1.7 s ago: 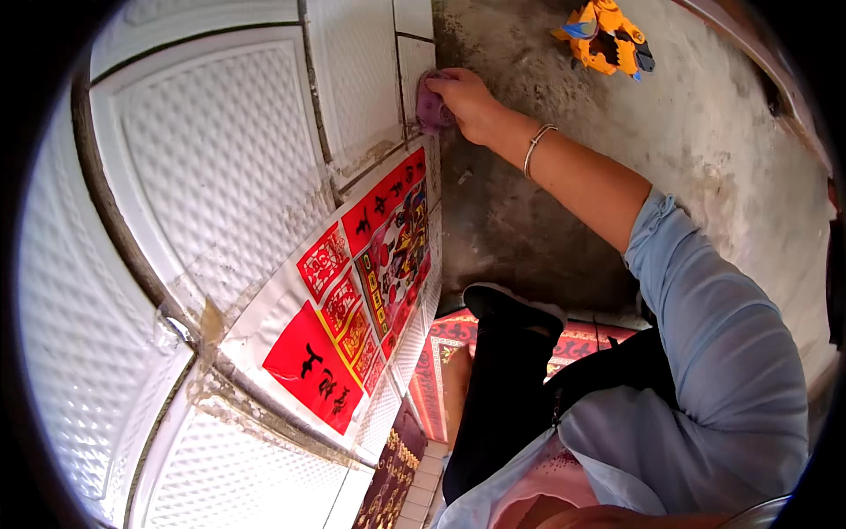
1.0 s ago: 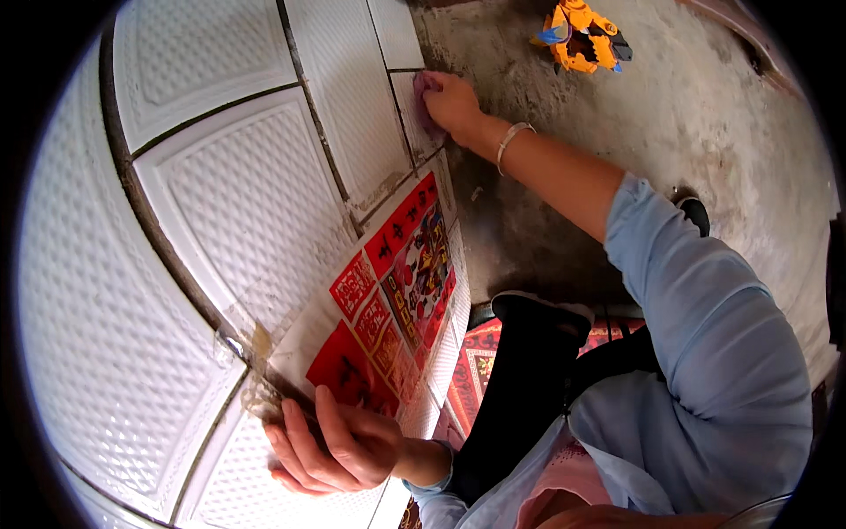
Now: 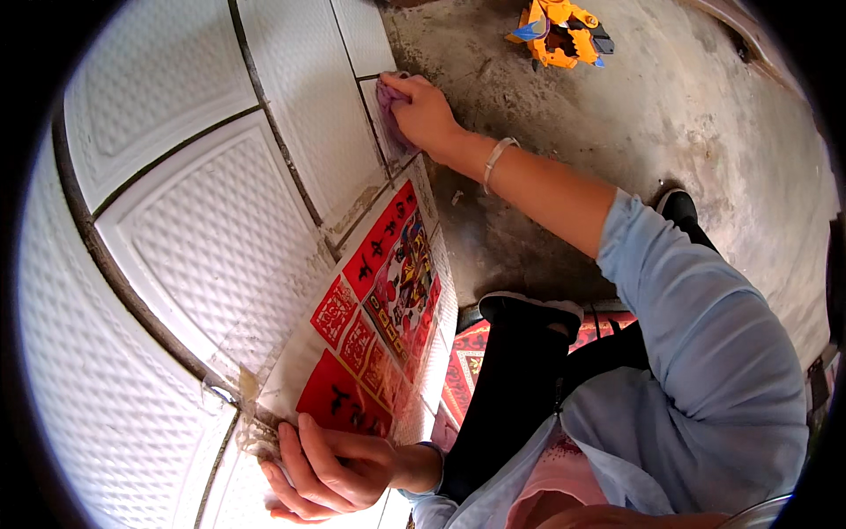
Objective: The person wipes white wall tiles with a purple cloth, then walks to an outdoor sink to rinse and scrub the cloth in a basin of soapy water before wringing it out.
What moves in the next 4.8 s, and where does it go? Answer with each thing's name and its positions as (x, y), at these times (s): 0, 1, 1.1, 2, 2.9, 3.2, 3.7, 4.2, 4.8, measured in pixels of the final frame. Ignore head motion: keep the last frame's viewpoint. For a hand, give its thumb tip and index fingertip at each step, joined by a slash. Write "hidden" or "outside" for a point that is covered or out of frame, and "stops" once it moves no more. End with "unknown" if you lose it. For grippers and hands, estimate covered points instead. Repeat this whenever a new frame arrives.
purple cloth: (393, 114) (391, 129) (391, 104) (384, 112) (359, 105) (382, 181) (376, 157) (379, 167) (383, 161)
left hand: (310, 425)/(296, 416) (314, 423)/(298, 416) (313, 420)/(295, 413) (302, 426)/(297, 409) (301, 421)/(299, 406) (304, 419)/(301, 404) (303, 417)/(301, 401) (306, 415)/(300, 401) (312, 410)/(306, 396)
right hand: (396, 101)/(381, 76) (397, 118)/(382, 95) (397, 93)/(384, 72) (387, 89)/(386, 66) (361, 86)/(361, 75) (383, 172)/(380, 159) (377, 142)/(375, 129) (383, 160)/(376, 145) (394, 170)/(379, 137)

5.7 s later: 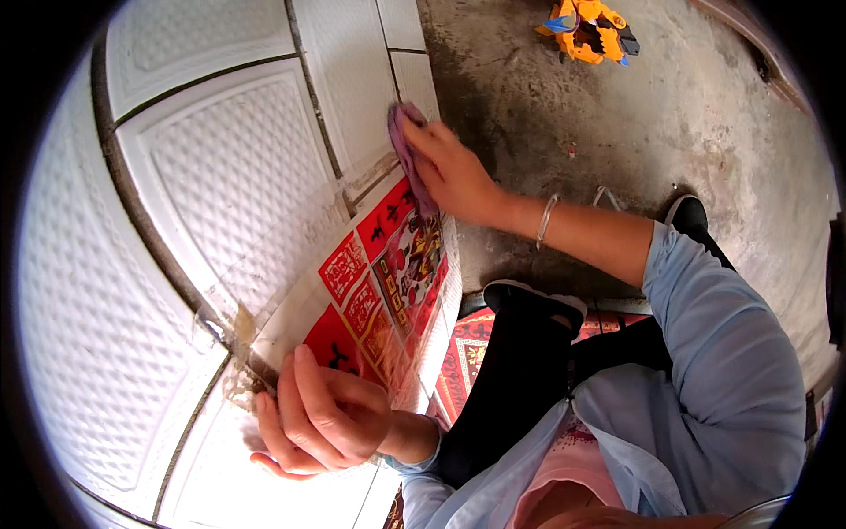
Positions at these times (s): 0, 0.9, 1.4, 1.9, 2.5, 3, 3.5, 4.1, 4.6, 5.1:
purple cloth: (407, 152) (400, 102) (401, 79) (424, 86) (432, 150) (429, 149) (431, 164) (430, 136) (428, 137) (427, 122)
right hand: (418, 149)/(400, 111) (416, 120)/(400, 81) (412, 98)/(402, 60) (431, 77)/(422, 57) (434, 154)/(425, 127) (434, 149)/(422, 128) (435, 167)/(423, 140) (432, 121)/(427, 95) (435, 116)/(424, 97) (432, 104)/(424, 83)

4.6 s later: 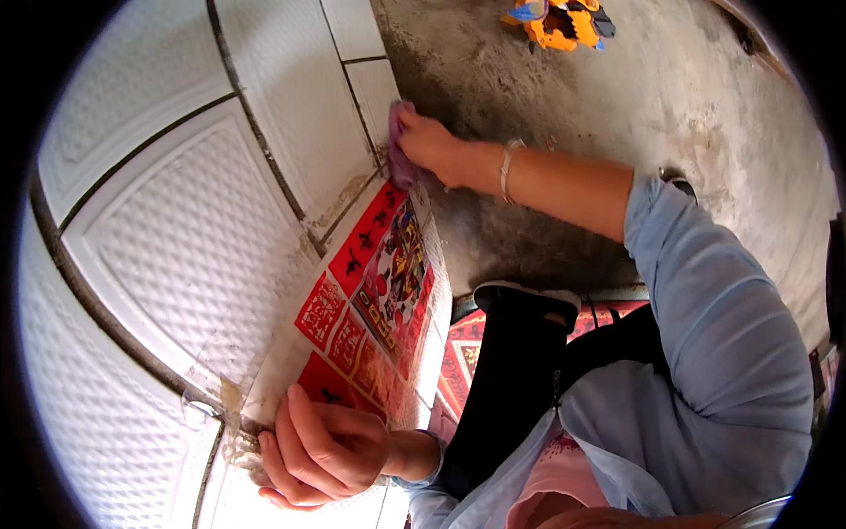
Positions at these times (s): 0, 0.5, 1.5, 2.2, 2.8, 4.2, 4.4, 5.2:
purple cloth: (399, 143) (396, 127) (380, 84) (403, 122) (402, 192) (412, 140) (388, 123) (409, 153)
left hand: (297, 399)/(290, 385) (298, 396)/(291, 384) (297, 393)/(295, 379) (377, 383)/(347, 378) (376, 457)/(348, 488) stops
right hand: (403, 120)/(391, 101) (399, 109)/(389, 86) (383, 76)/(370, 54) (404, 130)/(394, 98) (406, 171)/(397, 143) (405, 134)/(394, 122) (389, 113)/(381, 100) (412, 144)/(399, 114)

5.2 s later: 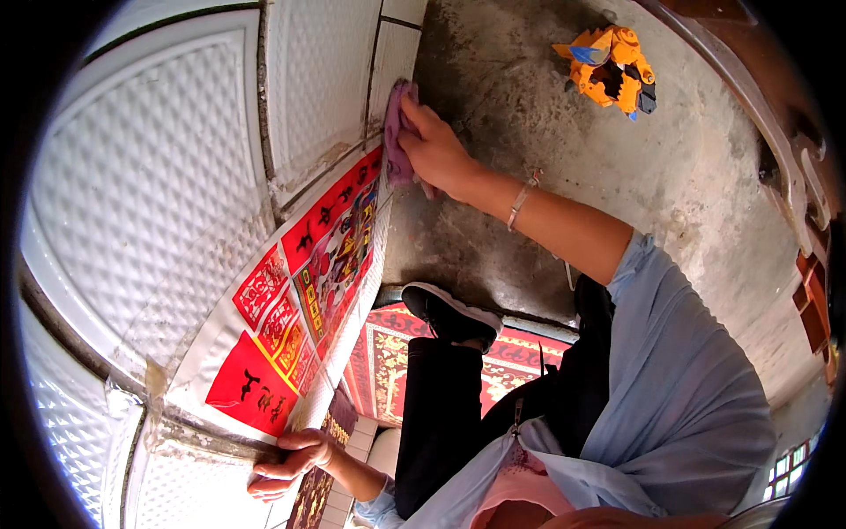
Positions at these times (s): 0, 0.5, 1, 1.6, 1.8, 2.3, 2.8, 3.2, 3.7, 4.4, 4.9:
purple cloth: (398, 132) (399, 121) (401, 108) (431, 43) (408, 146) (410, 120) (408, 129) (410, 123) (415, 124) (429, 44) (412, 71)
right hand: (406, 125)/(406, 90) (406, 117)/(405, 80) (405, 104)/(406, 71) (418, 14)/(414, 16) (401, 100)/(400, 97) (409, 74)/(410, 73) (410, 86)/(410, 80) (410, 83)/(411, 81) (411, 80)/(411, 76) (427, 23)/(431, 22) (415, 54)/(421, 38)

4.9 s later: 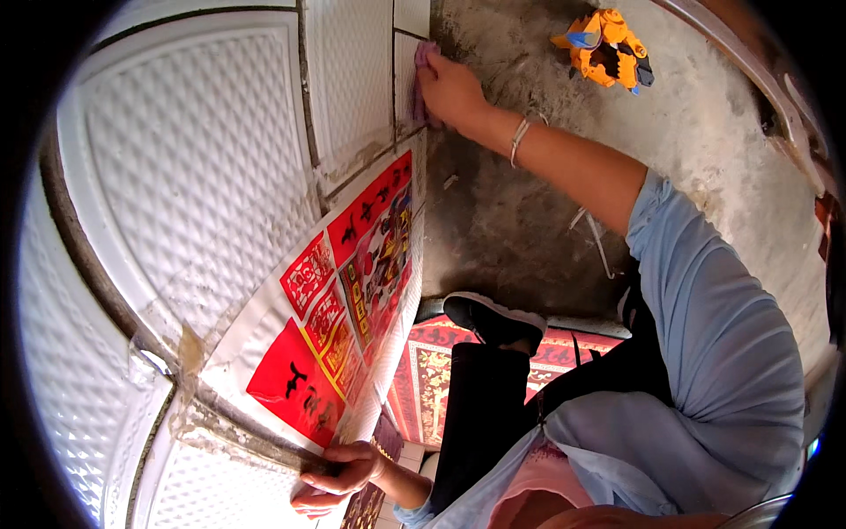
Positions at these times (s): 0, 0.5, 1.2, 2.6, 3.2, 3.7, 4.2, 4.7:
purple cloth: (422, 85) (427, 130) (432, 110) (406, 149) (420, 80) (404, 91) (405, 127) (403, 119)
right hand: (422, 68)/(424, 53) (427, 107)/(427, 94) (430, 94)/(433, 78) (404, 133)/(412, 127) (417, 64)/(422, 57) (403, 96)/(404, 71) (410, 134)/(402, 101) (412, 116)/(404, 79)

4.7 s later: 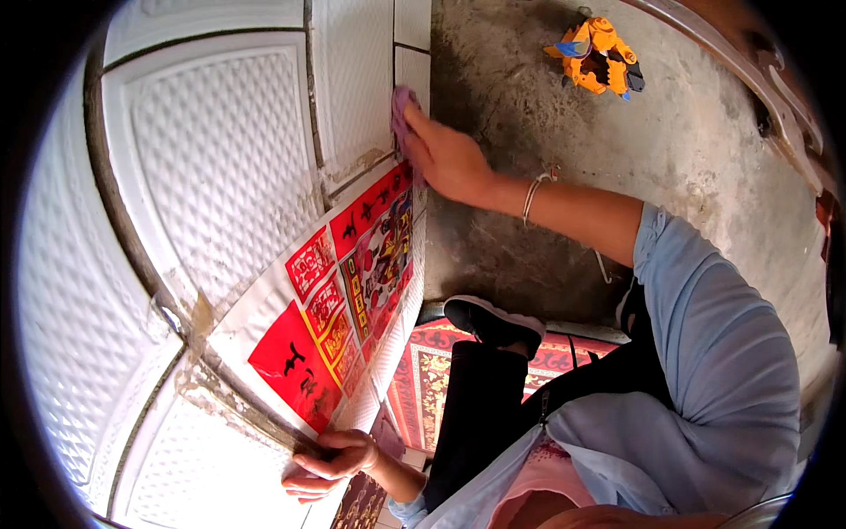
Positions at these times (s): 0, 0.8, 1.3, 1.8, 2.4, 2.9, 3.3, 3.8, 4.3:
purple cloth: (404, 127) (433, 93) (416, 161) (408, 157) (433, 131) (422, 105) (426, 94) (431, 112) (431, 106)
right hand: (412, 124)/(406, 90) (427, 74)/(426, 61) (417, 140)/(423, 134) (408, 135)/(411, 122) (428, 105)/(429, 98) (418, 78)/(420, 71) (424, 70)/(428, 65) (431, 81)/(431, 77) (428, 80)/(430, 77)

